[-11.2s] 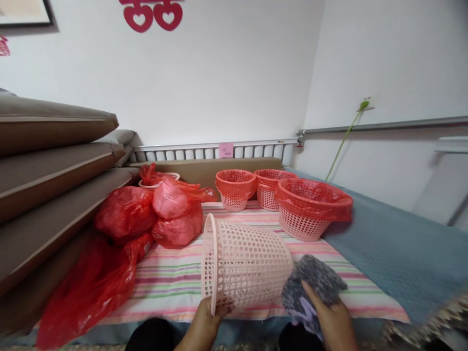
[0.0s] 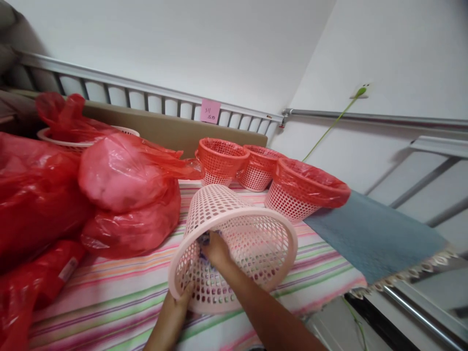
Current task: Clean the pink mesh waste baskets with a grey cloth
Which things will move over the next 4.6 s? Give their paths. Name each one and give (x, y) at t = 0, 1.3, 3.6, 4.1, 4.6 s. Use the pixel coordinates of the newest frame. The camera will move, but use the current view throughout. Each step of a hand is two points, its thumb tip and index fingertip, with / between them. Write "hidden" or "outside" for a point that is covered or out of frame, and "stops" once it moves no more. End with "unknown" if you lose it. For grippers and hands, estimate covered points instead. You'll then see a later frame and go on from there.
pale pink mesh waste basket: (232, 249) (233, 244) (226, 245) (222, 244) (219, 244)
grey cloth: (205, 242) (201, 244) hidden hidden (190, 275)
left hand: (194, 274)/(190, 266) (206, 279)/(194, 264) (194, 280)/(185, 269) unknown
right hand: (202, 242)/(201, 236) (199, 239)/(199, 233) (194, 224)/(193, 220) unknown

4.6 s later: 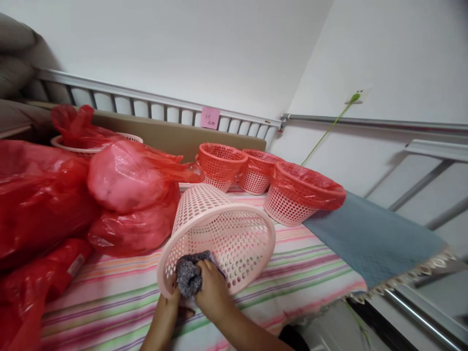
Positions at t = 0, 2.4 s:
grey cloth: (189, 274) (190, 245)
right hand: (199, 285)/(194, 267) (194, 253)/(193, 243)

